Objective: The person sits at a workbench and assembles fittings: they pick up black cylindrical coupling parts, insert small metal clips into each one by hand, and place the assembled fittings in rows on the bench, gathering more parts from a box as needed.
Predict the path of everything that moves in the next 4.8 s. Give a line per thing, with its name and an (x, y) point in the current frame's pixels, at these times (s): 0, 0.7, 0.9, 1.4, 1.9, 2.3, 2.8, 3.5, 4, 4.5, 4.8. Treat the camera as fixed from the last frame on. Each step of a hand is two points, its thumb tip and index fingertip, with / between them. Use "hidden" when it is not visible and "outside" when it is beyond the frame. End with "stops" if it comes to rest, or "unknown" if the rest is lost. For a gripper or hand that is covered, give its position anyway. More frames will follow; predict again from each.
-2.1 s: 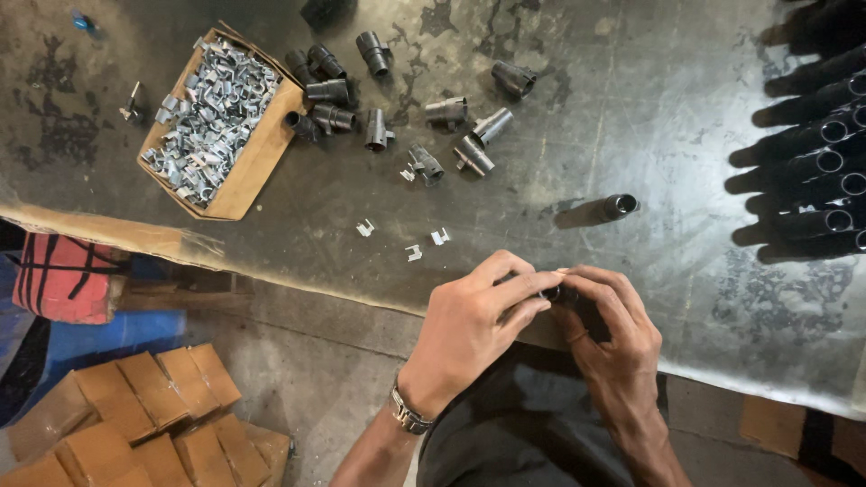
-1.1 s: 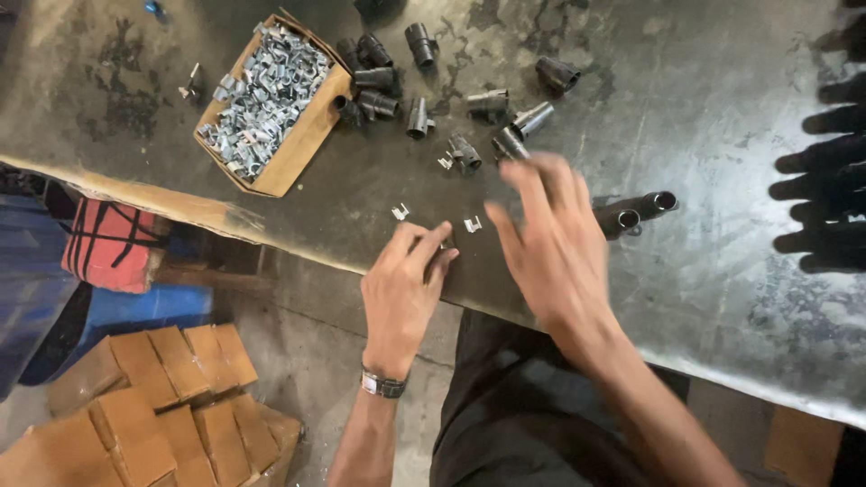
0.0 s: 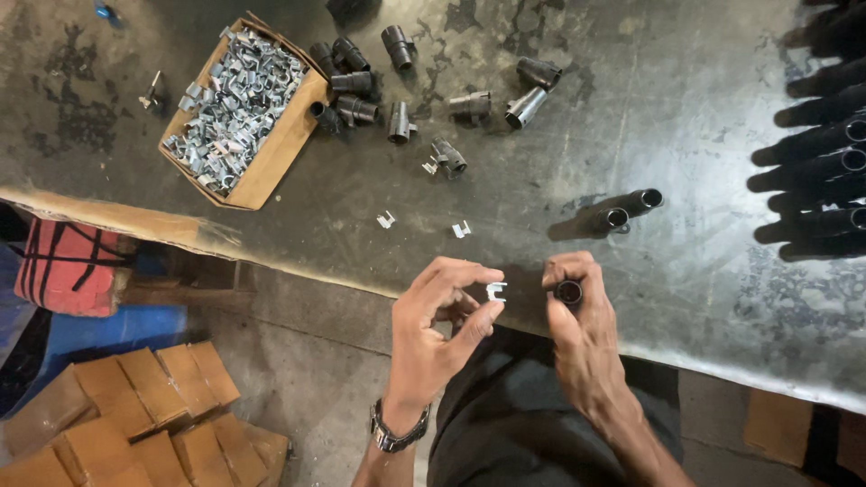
black cylindrical coupling: (568, 291) (527, 309) (532, 303) (577, 213) stops
black cylindrical coupling: (449, 157) (449, 157) (449, 157) (449, 157) (481, 214) (504, 258) (525, 289) (527, 294) (531, 295) (525, 291) (527, 287)
small silver metal clip: (495, 291) (523, 309) hidden hidden hidden hidden hidden hidden hidden hidden hidden
small silver metal clip: (461, 230) (461, 230) (461, 230) (461, 230) (455, 258) (450, 280) (489, 276) (517, 292) (524, 294) (511, 293) (520, 286)
left hand: (498, 306)/(493, 277) (530, 328)/(523, 298) (538, 321)/(527, 285) (575, 235)/(564, 193) (467, 264)/(452, 247) (455, 265)/(445, 271) (483, 286)/(489, 259) (519, 305)/(516, 280) (528, 307)/(523, 282) (520, 303)/(518, 275) (533, 313)/(530, 264)
right hand: (553, 298)/(555, 280) (531, 316)/(535, 283) (532, 317)/(540, 285) (554, 312)/(580, 287) (426, 181)/(432, 134) (502, 280)/(503, 239) (519, 314)/(536, 281) (532, 315)/(552, 289) (537, 315)/(551, 289) (532, 314)/(545, 291) (540, 306)/(557, 287)

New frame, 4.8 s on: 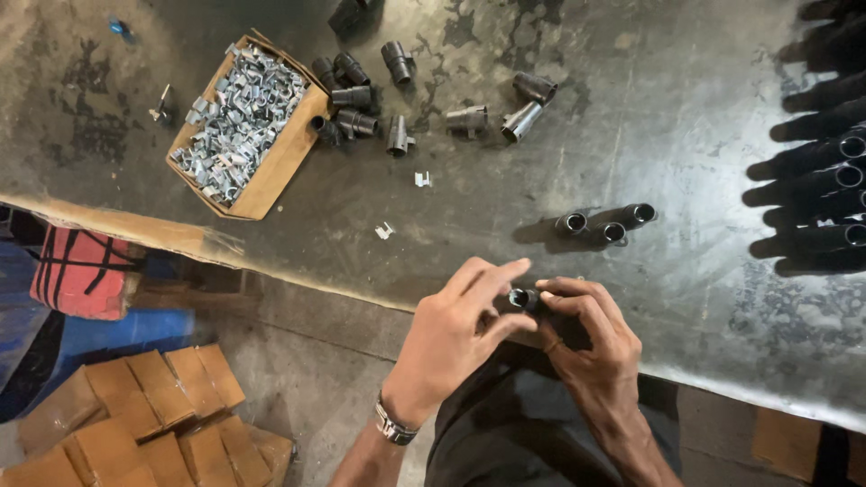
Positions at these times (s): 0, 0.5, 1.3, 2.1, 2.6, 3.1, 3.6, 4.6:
black cylindrical coupling: (522, 298) (528, 298) (537, 297) (524, 258) (541, 251) stops
black cylindrical coupling: (467, 120) (467, 120) (467, 120) (467, 120) (467, 120) (467, 120) (458, 126) (580, 337)
small silver metal clip: (384, 231) (384, 231) (384, 231) (384, 231) (384, 231) hidden hidden (481, 318)
left hand: (526, 325)/(524, 276) (517, 315)/(518, 293) (529, 307)/(527, 286) (536, 269)/(530, 234) (393, 243)/(370, 211) (462, 234)/(454, 220) (461, 235)/(450, 217) (487, 321)/(478, 303)
right hand: (535, 317)/(552, 299) (530, 315)/(547, 298) (540, 312)/(557, 298) (547, 300)/(575, 278) (494, 315)/(498, 295) (523, 125)/(476, 71) (464, 143)/(464, 95) (559, 357)/(560, 321)

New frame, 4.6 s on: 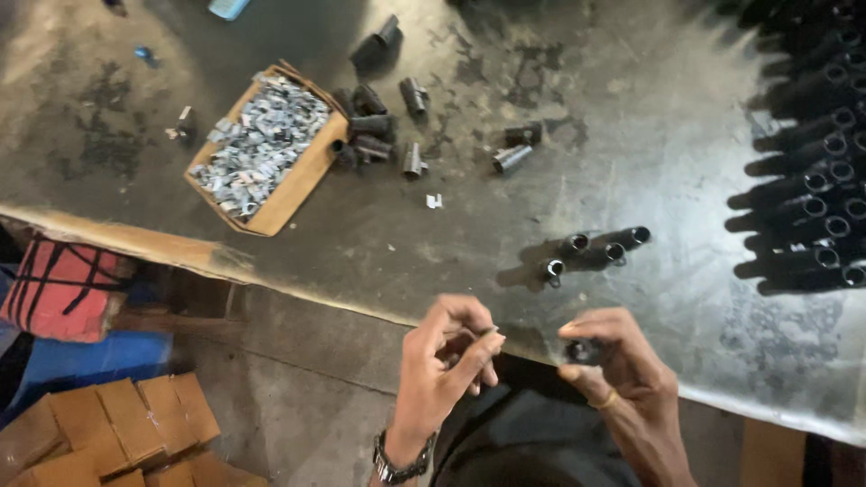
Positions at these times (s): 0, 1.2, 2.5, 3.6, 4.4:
black cylindrical coupling: (552, 271) (552, 271) (552, 271) (552, 271) (574, 260)
black cylindrical coupling: (585, 352) (570, 359) (559, 274) (568, 320) (574, 303)
left hand: (495, 337)/(486, 319) (576, 374)/(571, 347) (566, 292)/(565, 250) (576, 334)/(570, 307) (603, 325)/(528, 217)
right hand: (562, 373)/(563, 338) (563, 375)/(585, 353) (581, 340)/(604, 308) (583, 356)/(607, 322) (619, 358)/(642, 337)

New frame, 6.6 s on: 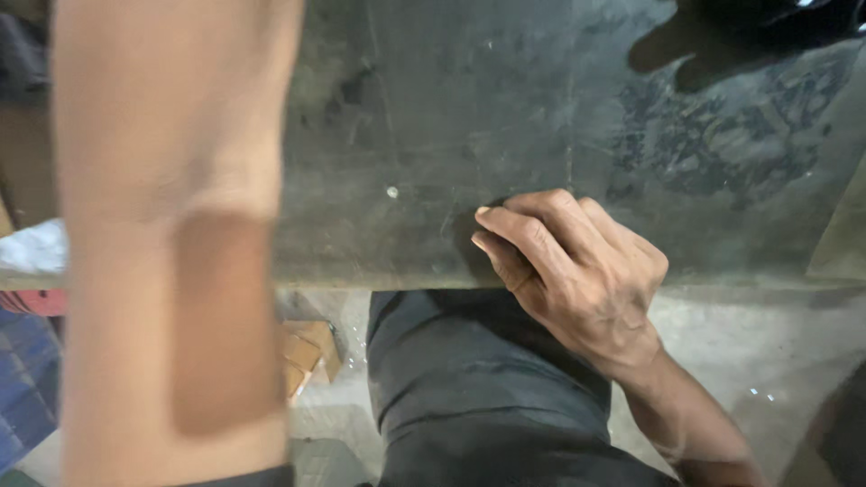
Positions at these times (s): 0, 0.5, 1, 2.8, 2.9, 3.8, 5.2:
small silver metal clip: hidden hidden hidden (219, 217) (266, 254) (415, 355) (437, 343)

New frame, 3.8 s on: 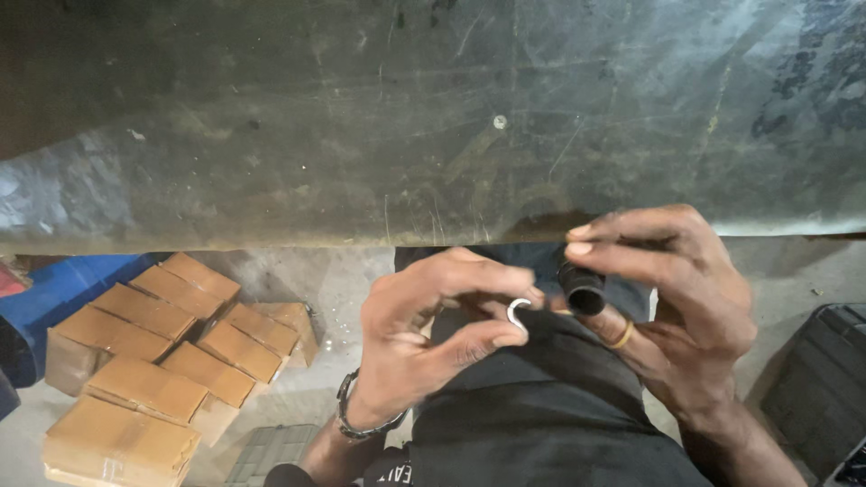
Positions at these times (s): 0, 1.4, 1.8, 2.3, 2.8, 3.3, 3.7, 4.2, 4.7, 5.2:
shiny dark cylindrical coupling: (582, 281) (562, 277) (559, 290) outside hidden hidden hidden hidden hidden hidden
small silver metal clip: (518, 313) (545, 296) hidden hidden hidden hidden hidden hidden hidden hidden
left hand: (512, 324)/(512, 284) (548, 302)/(546, 276) (564, 323)/(555, 276) outside unknown
right hand: (562, 297)/(589, 249) (546, 285)/(581, 257) (548, 286)/(588, 257) (623, 153)/(702, 102) (625, 118)/(662, 108) (481, 25)/outside outside (464, 0)/outside (466, 5)/outside (462, 2)/outside

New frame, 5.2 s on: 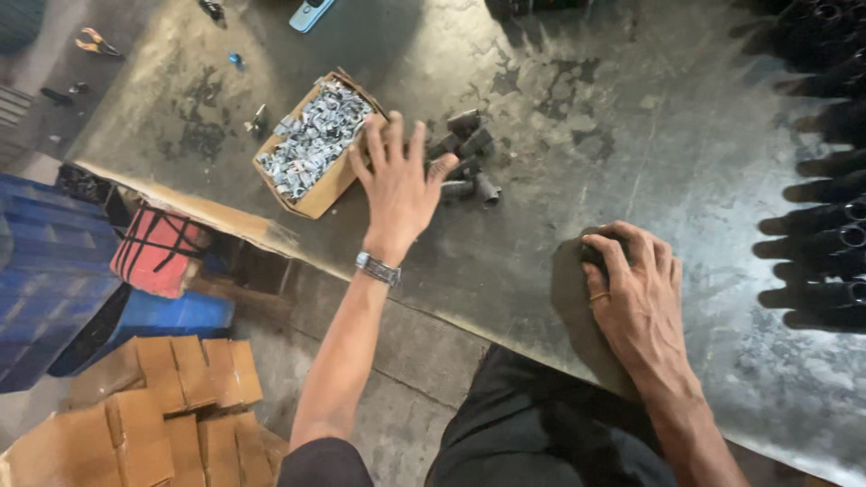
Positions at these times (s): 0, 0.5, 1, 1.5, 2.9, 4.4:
black cylindrical coupling: (595, 250) (600, 249) (602, 250) (602, 249) (601, 255) (651, 306)
long black coupling with shiny end: (464, 124) (464, 124) (464, 124) (498, 130) stops
left hand: (458, 157)/(424, 120) (454, 165)/(433, 137) (409, 154)/(417, 120) (478, 138)/(452, 114) (349, 154)/(339, 146) (585, 247)/(568, 236)
right hand: (587, 271)/(590, 238) (590, 269)/(591, 237) (590, 270)/(591, 238) (590, 270)/(591, 238) (591, 276)/(591, 243) (635, 307)/(645, 278)

